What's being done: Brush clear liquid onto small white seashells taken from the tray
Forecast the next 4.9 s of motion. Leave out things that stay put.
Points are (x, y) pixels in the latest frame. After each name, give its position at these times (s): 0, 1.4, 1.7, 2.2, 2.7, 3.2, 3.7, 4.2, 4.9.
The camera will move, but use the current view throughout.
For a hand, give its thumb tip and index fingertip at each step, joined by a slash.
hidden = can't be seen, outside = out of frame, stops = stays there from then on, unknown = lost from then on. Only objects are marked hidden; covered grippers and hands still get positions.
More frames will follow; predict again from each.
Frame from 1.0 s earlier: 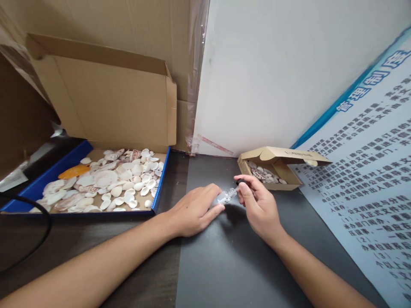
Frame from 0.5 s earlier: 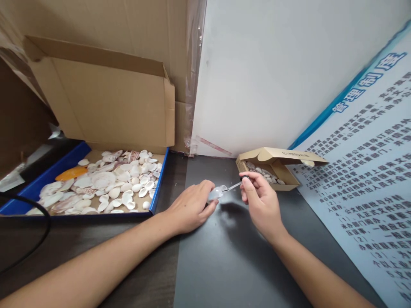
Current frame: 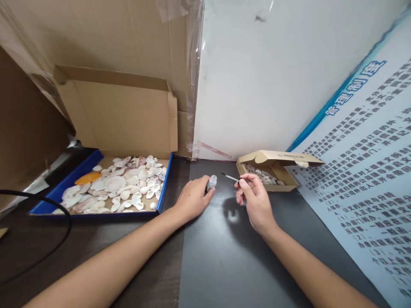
small clear bottle: (211, 183) (208, 173) stops
black bottle cap with brush: (239, 181) (217, 215) (218, 220) (214, 221) (216, 222) (216, 220) (219, 215) (218, 222) (214, 229)
left hand: (212, 189)/(210, 190) (196, 215)/(193, 211) (196, 217)/(196, 218) (196, 217)/(196, 218) (194, 218)/(198, 211) (199, 217)/(194, 221) (199, 216)/(192, 223) (199, 219)/(192, 222) (200, 221)/(192, 221)
right hand: (239, 179)/(240, 180) (213, 218)/(207, 214) (213, 228)/(207, 221) (211, 228)/(205, 223) (212, 229)/(205, 223) (213, 227)/(207, 223) (215, 221)/(209, 218) (214, 227)/(208, 222) (214, 237)/(205, 229)

